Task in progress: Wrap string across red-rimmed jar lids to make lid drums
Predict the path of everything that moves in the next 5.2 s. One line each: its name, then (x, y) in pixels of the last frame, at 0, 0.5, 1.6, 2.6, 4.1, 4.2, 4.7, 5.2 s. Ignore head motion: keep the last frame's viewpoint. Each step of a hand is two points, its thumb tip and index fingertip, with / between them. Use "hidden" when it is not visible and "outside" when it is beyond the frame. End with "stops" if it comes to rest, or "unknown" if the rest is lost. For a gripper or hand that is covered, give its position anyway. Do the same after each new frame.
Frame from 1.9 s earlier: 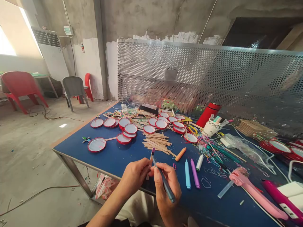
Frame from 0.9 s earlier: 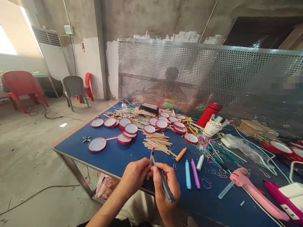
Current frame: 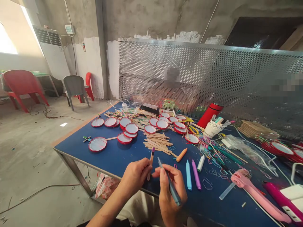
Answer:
gray marker: (169, 183) (168, 182) (167, 180) (210, 176) (215, 180) stops
white marker with green end: (201, 164) (201, 164) (201, 164) (201, 164) (205, 159) (212, 157) (187, 173) (200, 165)
right hand: (163, 170)/(161, 166) (161, 169)/(159, 166) (160, 168)/(158, 165) (221, 175)/(206, 164) (213, 158)/(208, 159) (213, 154)/(209, 151) (184, 168)/(179, 162) (205, 160)/(197, 161)

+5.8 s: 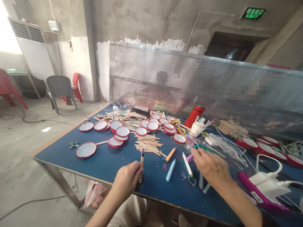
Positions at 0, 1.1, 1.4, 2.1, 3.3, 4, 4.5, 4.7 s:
purple marker: (191, 157) (178, 153) stops
orange marker: (170, 154) (170, 154) (170, 154) (170, 154) (169, 156) (169, 187) (158, 186) (157, 185)
right hand: (195, 153)/(192, 154) (228, 146)/(220, 147) (213, 167)/(213, 174) (188, 153)/(185, 155) (170, 154)/(171, 158) (159, 177)/(162, 184) (149, 174)/(147, 171) (149, 172)/(146, 171)

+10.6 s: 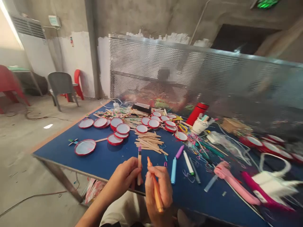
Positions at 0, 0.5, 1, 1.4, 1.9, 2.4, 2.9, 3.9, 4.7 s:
wooden craft stick with purple tip: (139, 165) (140, 164) (143, 162) (143, 164) (142, 162) (142, 164) (142, 164) (140, 163) (135, 160)
white marker with green end: (188, 163) (188, 163) (188, 163) (188, 163) (188, 163) (185, 162) (186, 175) (160, 176) (159, 163)
orange marker: (155, 185) (200, 179) (202, 157) (201, 165) stops
left hand: (143, 166)/(141, 171) (143, 166)/(138, 174) (144, 164)/(142, 170) (143, 165)/(141, 172) (143, 164)/(139, 171) (144, 164)/(140, 171) (141, 166)/(140, 172) (140, 165)/(138, 172) (136, 164)/(136, 166)
right hand: (152, 175)/(148, 171) (198, 172)/(190, 165) (199, 162)/(197, 165) (194, 164)/(197, 170) (193, 161)/(194, 164) (188, 159)/(181, 161) (178, 168)/(175, 165) (154, 166)/(149, 165) (156, 162)/(146, 154)

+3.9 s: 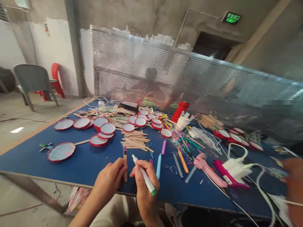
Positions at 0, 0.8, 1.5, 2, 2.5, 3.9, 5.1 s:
white marker with green end: (144, 177) (145, 163) (173, 167) (154, 176) (138, 184) (135, 182) (136, 183)
left hand: (125, 166)/(124, 174) (121, 167)/(121, 168) (129, 165)/(123, 175) (125, 167)/(121, 178) (126, 168)/(124, 178) stops
right hand: (139, 166)/(135, 165) (141, 162)/(131, 155) (165, 164)/(155, 157) (148, 166)/(146, 164) (135, 173)/(131, 170) stops

